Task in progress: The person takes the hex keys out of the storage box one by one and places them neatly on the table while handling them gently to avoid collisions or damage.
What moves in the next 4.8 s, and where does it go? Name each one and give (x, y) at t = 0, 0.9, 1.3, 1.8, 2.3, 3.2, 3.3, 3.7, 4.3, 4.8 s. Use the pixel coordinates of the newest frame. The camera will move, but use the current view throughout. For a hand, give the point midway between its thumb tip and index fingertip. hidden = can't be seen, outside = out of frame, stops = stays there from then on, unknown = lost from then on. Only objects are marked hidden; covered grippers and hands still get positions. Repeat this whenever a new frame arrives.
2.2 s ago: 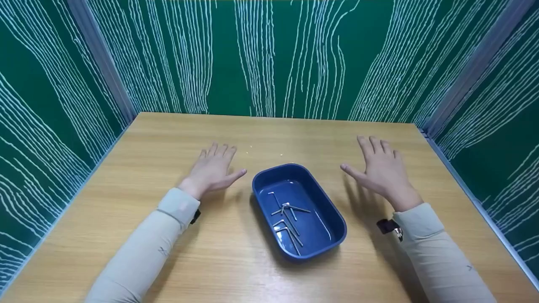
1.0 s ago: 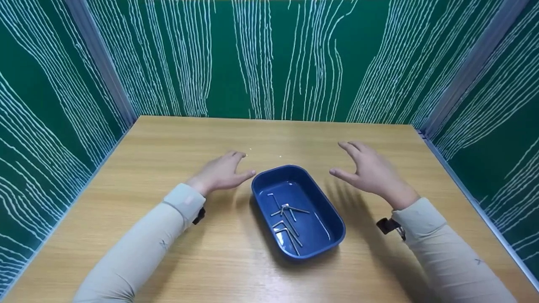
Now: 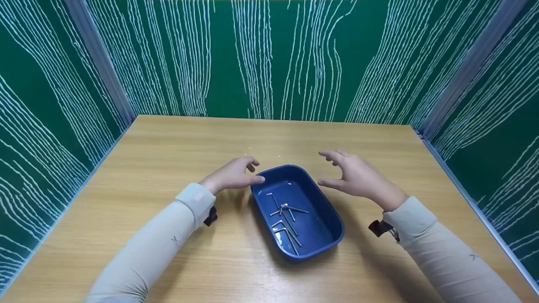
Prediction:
small metal hex key: (295, 209) (295, 209) (295, 209) (295, 209) (295, 209) (290, 208) (290, 208) (290, 208) (288, 203) (291, 189)
right hand: (330, 166) (318, 175) (312, 180) (305, 188) (299, 197) (301, 205) (302, 205) (302, 206) (303, 201) (308, 190)

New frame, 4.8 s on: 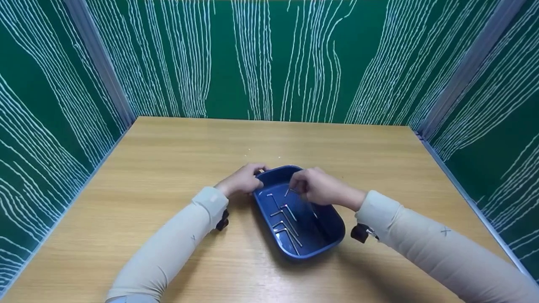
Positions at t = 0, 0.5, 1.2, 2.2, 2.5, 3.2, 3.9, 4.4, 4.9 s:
small metal hex key: (291, 189) (299, 180) (316, 162) (341, 150) (346, 149) (359, 148) (372, 152) (380, 157) (388, 162)
right hand: (308, 191) (312, 179) (326, 161) (348, 149) (354, 148) (367, 146) (380, 150) (388, 156) (396, 161)

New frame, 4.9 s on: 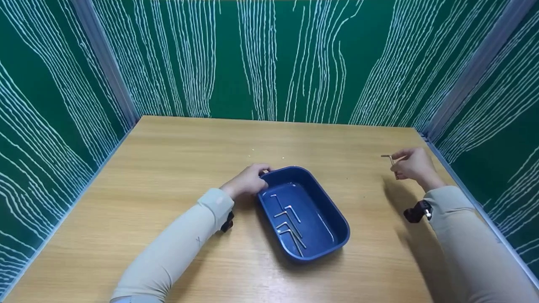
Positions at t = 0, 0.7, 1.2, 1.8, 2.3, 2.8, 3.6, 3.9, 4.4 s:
small metal hex key: (393, 164) (399, 173) (401, 175) (400, 177) (400, 179) (401, 184) stops
right hand: (401, 163) (408, 174) (411, 179) (410, 182) (412, 174) (405, 163) (392, 156) (387, 155) (380, 153)

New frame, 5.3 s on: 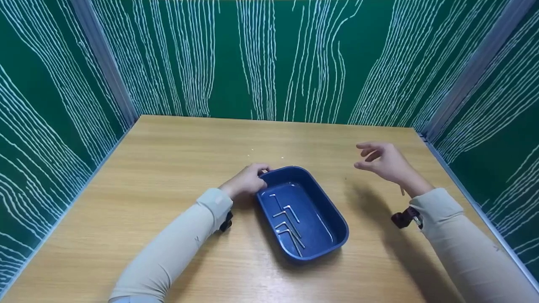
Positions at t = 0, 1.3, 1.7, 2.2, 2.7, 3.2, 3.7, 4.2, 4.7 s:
right hand: (365, 154) (345, 160) (335, 169) (325, 181) (315, 195) (306, 206) (301, 217) (297, 225) (299, 227)

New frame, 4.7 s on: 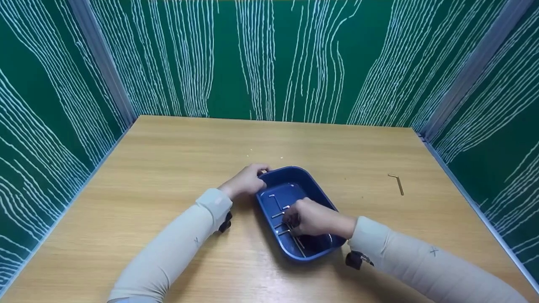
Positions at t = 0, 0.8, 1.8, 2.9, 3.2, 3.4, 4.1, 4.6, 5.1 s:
long metal hex key: (292, 231) (296, 230) (301, 219) (322, 181) (331, 174) (335, 170) (349, 164) (359, 161) (368, 161)
right hand: (299, 227) (301, 226) (309, 211) (328, 175) (336, 167) (341, 164) (356, 157) (365, 155) (375, 154)

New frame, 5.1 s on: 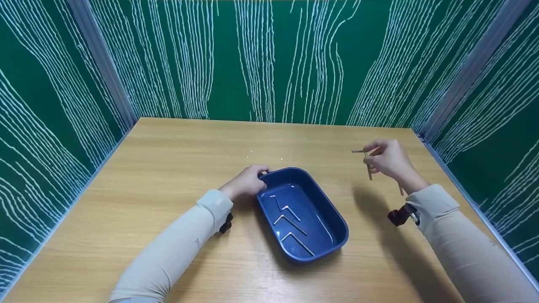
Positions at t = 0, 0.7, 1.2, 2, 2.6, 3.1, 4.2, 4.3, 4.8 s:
long metal hex key: (367, 162) (377, 163) (385, 169) (391, 178) (388, 181) (388, 182) (389, 187) stops
right hand: (374, 155) (385, 157) (392, 162) (400, 174) (397, 180) (397, 182) (380, 159) (378, 158) (370, 157)

